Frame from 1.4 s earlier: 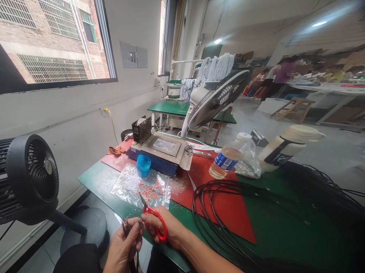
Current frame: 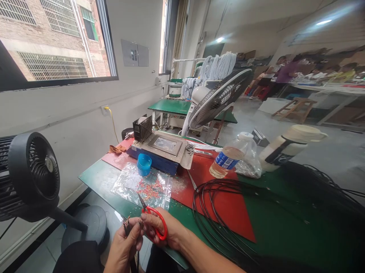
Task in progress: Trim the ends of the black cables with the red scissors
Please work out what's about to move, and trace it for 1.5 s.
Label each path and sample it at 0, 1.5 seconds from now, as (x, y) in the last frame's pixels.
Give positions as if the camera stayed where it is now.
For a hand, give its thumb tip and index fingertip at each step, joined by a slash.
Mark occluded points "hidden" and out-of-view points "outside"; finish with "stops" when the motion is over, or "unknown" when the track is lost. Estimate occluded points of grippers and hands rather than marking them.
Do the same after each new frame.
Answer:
left hand: (140, 221)/(143, 226) (139, 222)/(141, 218)
right hand: (142, 214)/(149, 231) (142, 210)/(142, 218)

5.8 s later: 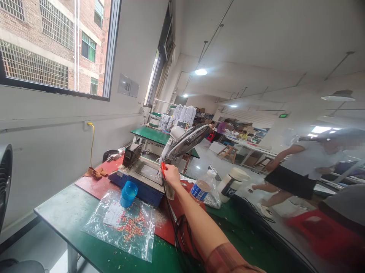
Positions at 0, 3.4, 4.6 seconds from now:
red scissors: (163, 166) (254, 235) (148, 260)
right hand: (161, 168)/(162, 172) (246, 229)/(249, 238) outside/(136, 265)

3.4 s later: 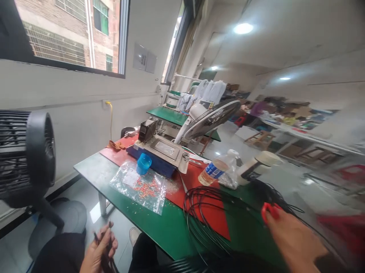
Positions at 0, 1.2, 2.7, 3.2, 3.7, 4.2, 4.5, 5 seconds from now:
red scissors: (268, 211) (158, 211) hidden hidden (162, 208) (163, 209) (163, 208) (164, 206)
bunch of black cables: (105, 256) (130, 235) hidden hidden (138, 233) (140, 240) (139, 238) (139, 235)
left hand: (112, 228)/(112, 225) (136, 207)/(138, 212) unknown
right hand: (260, 204)/(262, 212) (150, 218)/(148, 212) unknown

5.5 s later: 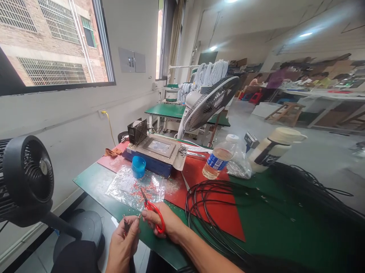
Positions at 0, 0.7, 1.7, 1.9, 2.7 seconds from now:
left hand: (139, 220)/(139, 221) (138, 222)/(140, 228) (136, 222)/(138, 228) (136, 222)/(137, 229) (133, 220)/(132, 221)
right hand: (142, 211)/(145, 221) (140, 214)/(144, 225) (138, 219)/(145, 227) (139, 220)/(145, 229) (139, 217)/(145, 221)

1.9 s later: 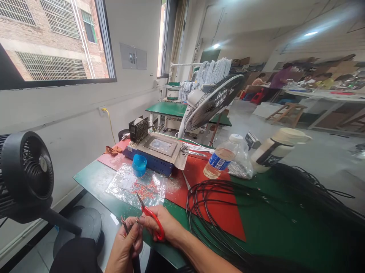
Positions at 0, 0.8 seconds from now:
left hand: (137, 221)/(138, 228) (134, 218)/(133, 219)
right hand: (140, 219)/(146, 228) (140, 215)/(146, 220)

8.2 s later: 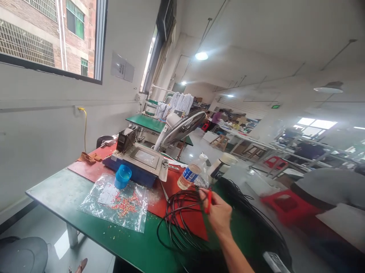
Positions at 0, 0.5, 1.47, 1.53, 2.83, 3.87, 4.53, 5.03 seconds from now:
red scissors: (209, 199) (190, 209) hidden hidden (117, 262) (130, 233) (139, 218) (138, 223)
bunch of black cables: hidden outside outside outside outside (100, 254) (112, 252) (112, 256)
single black cable: (206, 226) (171, 233) hidden hidden hidden hidden hidden hidden
right hand: (202, 192)/(200, 189) (180, 208)/(177, 205) unknown

